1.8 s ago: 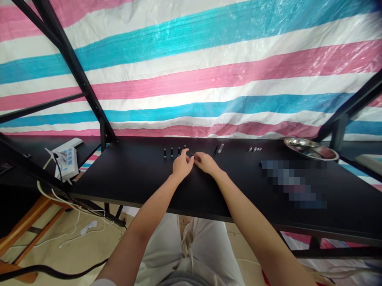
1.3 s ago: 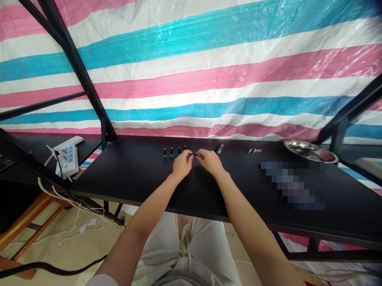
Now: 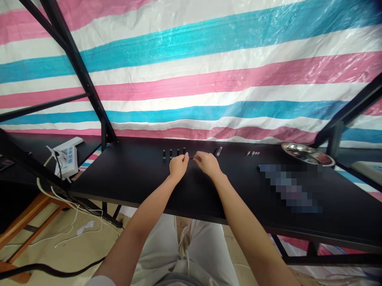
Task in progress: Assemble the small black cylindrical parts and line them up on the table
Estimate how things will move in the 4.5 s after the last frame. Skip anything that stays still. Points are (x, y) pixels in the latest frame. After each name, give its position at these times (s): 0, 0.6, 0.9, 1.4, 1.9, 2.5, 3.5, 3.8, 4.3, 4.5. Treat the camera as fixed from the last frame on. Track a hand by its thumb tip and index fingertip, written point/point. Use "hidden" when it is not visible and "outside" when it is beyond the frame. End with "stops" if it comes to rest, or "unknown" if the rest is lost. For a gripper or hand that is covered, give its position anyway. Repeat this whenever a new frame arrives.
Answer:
small black cylinder: (190, 156) (188, 156) (184, 156) (191, 160) (199, 161) (213, 152) (216, 154) stops
small clear cap: hidden (195, 159) (196, 158) (221, 161) (219, 156) (222, 154) stops
left hand: (187, 153)/(185, 165) (191, 156)/(189, 156) (190, 154)/(188, 153) (194, 161)/(194, 159) (203, 163)/(203, 160) (215, 154)/(214, 152) (204, 163)/(204, 156) (190, 161)/(188, 149) stops
right hand: (195, 158)/(197, 161) (196, 159)/(196, 160) (201, 162)/(199, 162) (221, 162)/(222, 163) (218, 158)/(219, 158) (219, 158)/(219, 159) (218, 160)/(221, 158) (214, 159)/(217, 165) (207, 158)/(212, 166) (206, 158)/(211, 167)

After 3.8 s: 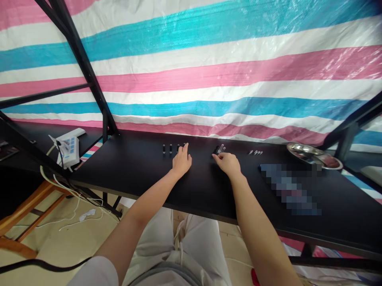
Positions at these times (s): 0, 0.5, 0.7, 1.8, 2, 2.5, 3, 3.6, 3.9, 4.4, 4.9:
small black cylinder: (184, 145) (184, 145) (185, 147) (192, 154) (195, 156) (194, 155) (195, 152) (187, 151) (199, 156) (207, 159) (214, 153)
small clear cap: hidden hidden hidden hidden hidden (200, 155) (199, 157) (212, 159) (224, 157) (223, 154) (223, 151)
left hand: (189, 156)/(188, 144) (192, 158)/(190, 146) (191, 157)/(188, 146) (195, 155)/(195, 152) (196, 155)/(196, 156) (191, 150)/(189, 160) (197, 155)/(197, 154) (194, 149)/(191, 149) (200, 159)/(199, 156) (208, 161)/(207, 160) (215, 155)/(214, 155)
right hand: (213, 156)/(216, 162) (206, 154)/(211, 163) (205, 154)/(210, 164) (203, 151)/(201, 150) (203, 152)/(202, 151) (201, 153)/(199, 152) (198, 160)/(197, 159) (212, 161)/(211, 159) (221, 159)/(223, 160) (219, 157)/(220, 158) (219, 157)/(220, 157)

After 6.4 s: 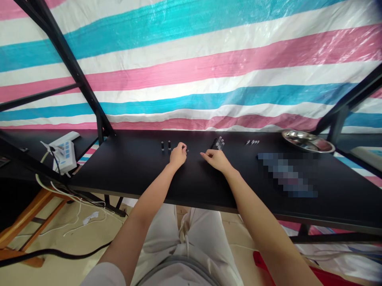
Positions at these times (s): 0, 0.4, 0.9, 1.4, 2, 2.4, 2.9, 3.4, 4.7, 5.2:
small black cylinder: (184, 149) (194, 151) (191, 148) (191, 147) (195, 153) (196, 153) (196, 154) (213, 149) stops
small black cylinder: (169, 145) (169, 145) (169, 145) (169, 145) (169, 145) (169, 145) (169, 145) (169, 145) (169, 142) (194, 151)
small clear cap: hidden hidden (199, 150) (198, 153) (221, 151) (220, 151) (219, 153) (222, 148) stops
left hand: (185, 149)/(187, 148) (197, 152)/(197, 150) (194, 146)/(192, 148) (196, 148)/(193, 148) (198, 155)/(196, 153) (198, 156)/(197, 153) (199, 157)/(199, 155) (216, 152)/(214, 152) (171, 146)/(176, 143) (195, 151)/(195, 151)
right hand: (200, 153)/(207, 159) (202, 148)/(202, 157) (202, 148)/(203, 157) (197, 154)/(195, 153) (220, 153)/(220, 152) (219, 151)/(220, 153) (217, 154)/(220, 153) (217, 157)/(222, 161) (202, 155)/(211, 161) (200, 152)/(200, 157)

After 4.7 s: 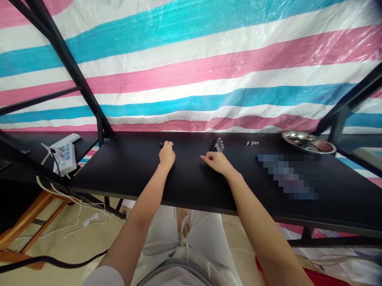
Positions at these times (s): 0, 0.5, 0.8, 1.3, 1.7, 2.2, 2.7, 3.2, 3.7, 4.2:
small black cylinder: (168, 144) (192, 153) (189, 153) (191, 154) (191, 153) (185, 151) (187, 149) (189, 151) (213, 153) (212, 155)
small clear cap: hidden hidden hidden hidden hidden (191, 153) (196, 153) (217, 157) (221, 156) (221, 156)
left hand: (170, 148)/(175, 145) (194, 152)/(193, 152) (195, 154)/(196, 150) (194, 152)/(194, 153) (190, 145)/(189, 156) (184, 143)/(181, 153) (193, 148)/(191, 152) (193, 153)/(192, 151) (215, 156)/(214, 156) (213, 158)/(208, 155)
right hand: (201, 157)/(210, 162) (198, 153)/(199, 159) (199, 152)/(201, 159) (198, 152)/(201, 160) (196, 152)/(199, 161) (194, 155)/(194, 157) (196, 156)/(195, 155) (217, 159)/(217, 158) (220, 157)/(220, 157) (218, 158)/(220, 158)

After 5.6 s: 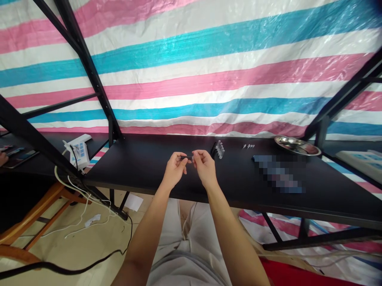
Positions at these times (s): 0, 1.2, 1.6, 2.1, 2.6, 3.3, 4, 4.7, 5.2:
small black cylinder: (184, 156) (179, 159) (169, 157) (206, 155) (213, 157) hidden hidden (210, 150) (214, 155)
small clear cap: (190, 156) (185, 161) (208, 154) (224, 158) (222, 159) (222, 160) (223, 160) (215, 160) (216, 160)
left hand: (189, 157)/(186, 157) (176, 153)/(175, 159) (175, 155)/(172, 155) (209, 156)/(208, 154) (217, 158)/(213, 158) (216, 158)/(217, 153) (215, 157)/(215, 157) (212, 149)/(213, 150) (218, 152)/(219, 154)
right hand: (195, 152)/(193, 154) (190, 163)/(187, 163) (208, 160)/(209, 161) (223, 159)/(224, 161) (221, 160)/(222, 161) (220, 160)/(222, 161) (221, 161)/(222, 162) (213, 164)/(215, 166) (214, 163)/(219, 166)

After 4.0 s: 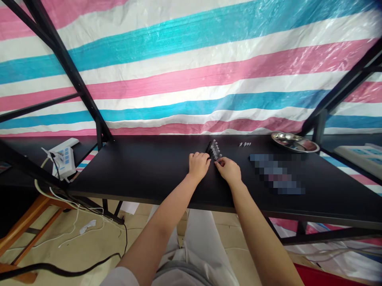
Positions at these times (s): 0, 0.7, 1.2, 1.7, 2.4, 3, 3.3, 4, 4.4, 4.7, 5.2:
small black cylinder: hidden (204, 152) (208, 158) (206, 155) (208, 159) (210, 160) (210, 160) (212, 158) (198, 160) (174, 154) (142, 149)
small clear cap: (218, 161) (209, 162) (211, 162) (212, 162) (215, 162) (217, 161) (217, 160) (216, 159) (203, 160) (180, 154) hidden
left hand: (210, 160)/(210, 159) (206, 151)/(206, 152) (212, 154)/(213, 156) (209, 152)/(209, 153) (212, 155)/(214, 156) (212, 159)/(214, 159) (213, 160)/(214, 159) (214, 160)/(214, 155) (204, 162)/(201, 162) (179, 154)/(177, 155) (145, 152)/(143, 154)
right hand: (216, 162)/(217, 163) (208, 166)/(210, 168) (208, 166)/(214, 169) (209, 165)/(214, 168) (210, 167)/(215, 168) (212, 164)/(216, 167) (212, 163)/(216, 167) (211, 162)/(217, 166) (202, 162)/(202, 165) (181, 156)/(180, 155) (170, 156)/(168, 156)

